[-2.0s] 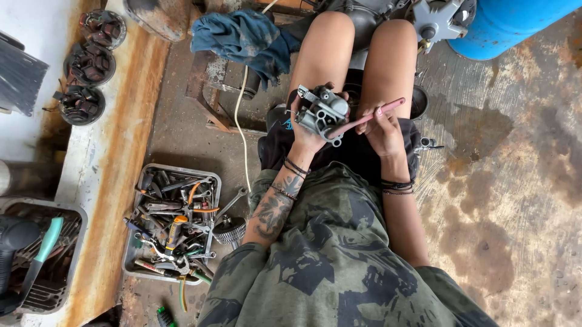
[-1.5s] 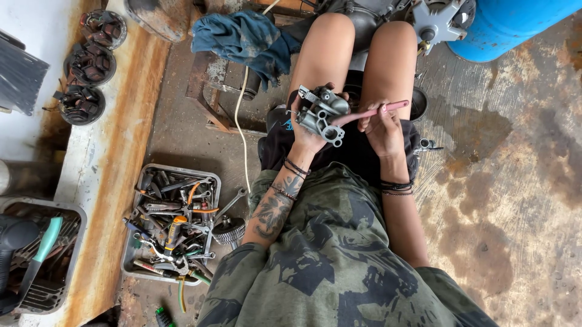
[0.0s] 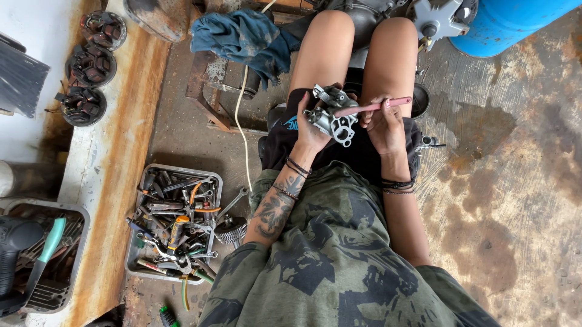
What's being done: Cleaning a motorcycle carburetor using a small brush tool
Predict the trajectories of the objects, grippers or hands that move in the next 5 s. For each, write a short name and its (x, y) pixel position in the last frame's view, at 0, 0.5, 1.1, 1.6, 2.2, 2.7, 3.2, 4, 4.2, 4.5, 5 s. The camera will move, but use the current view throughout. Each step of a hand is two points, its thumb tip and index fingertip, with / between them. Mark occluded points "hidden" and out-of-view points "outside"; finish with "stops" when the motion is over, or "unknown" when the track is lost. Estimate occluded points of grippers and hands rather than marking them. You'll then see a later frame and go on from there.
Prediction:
grey metal carburetor: (332, 114) (345, 120) (349, 123) (348, 125) (341, 118) (323, 107) (347, 99) (346, 92) (344, 107) (353, 115) (360, 115)
small pink brush: (371, 107) (376, 108) (375, 112) (376, 104) (377, 104) (374, 112) (380, 104) (405, 133) (378, 132) (379, 137) (382, 144)
left hand: (305, 91)/(339, 83) (330, 93)/(351, 90) (343, 97)/(357, 97) (343, 90)/(358, 97) (320, 93)/(344, 98) (298, 92)/(334, 89) (322, 82)/(340, 85) (319, 76)/(345, 83) (322, 79)/(351, 94) (338, 94)/(353, 100) (351, 94)/(362, 104)
right hand: (389, 100)/(375, 100) (393, 96)/(378, 100) (389, 98)/(374, 103) (395, 97)/(381, 96) (395, 98)/(381, 94) (390, 102)/(374, 103) (397, 103)/(385, 97) (440, 171)/(409, 134) (394, 171)/(375, 140) (383, 148)/(386, 139) (386, 152)/(384, 139)

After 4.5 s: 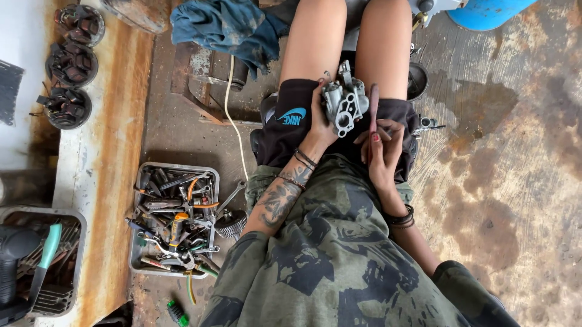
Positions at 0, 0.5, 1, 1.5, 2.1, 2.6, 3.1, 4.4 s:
small pink brush: (373, 124) (376, 131) (367, 134) (361, 138) (374, 127) (373, 128) (371, 129) (365, 133)
left hand: (328, 80)/(344, 86) (340, 80)/(353, 90) (342, 78)/(358, 86) (344, 75)/(361, 86) (337, 80)/(351, 86) (337, 79)/(351, 88) (343, 74)/(362, 83) (343, 78)/(362, 84)
right hand: (378, 135)/(380, 126) (381, 139)/(378, 126) (370, 140)/(369, 120) (363, 143)/(360, 124) (375, 135)/(378, 115) (374, 136)/(377, 116) (372, 136)/(374, 116) (366, 140)/(368, 124)

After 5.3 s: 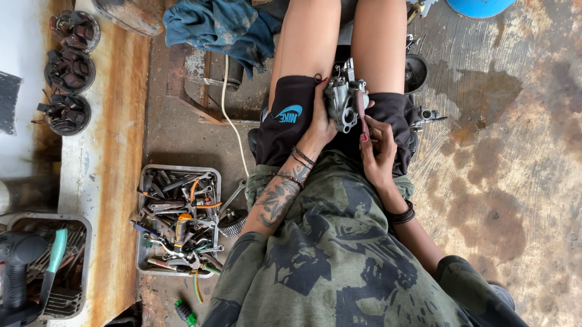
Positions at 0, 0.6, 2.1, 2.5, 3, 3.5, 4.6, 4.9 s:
left hand: (338, 72)/(360, 81) (340, 72)/(360, 80) (339, 72)/(358, 80) (338, 72)/(360, 81) (331, 77)/(347, 84) (338, 71)/(357, 79) stops

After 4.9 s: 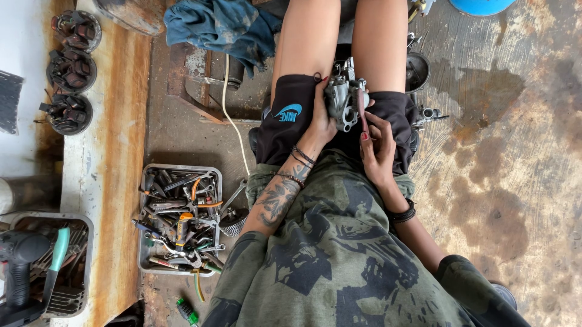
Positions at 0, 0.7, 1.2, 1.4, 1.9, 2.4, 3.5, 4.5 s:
left hand: (340, 71)/(358, 79) (339, 71)/(357, 79) (341, 71)/(358, 77) (340, 71)/(358, 79) (340, 70)/(358, 79) (341, 71)/(358, 78) (333, 77)/(347, 82) (341, 71)/(358, 79)

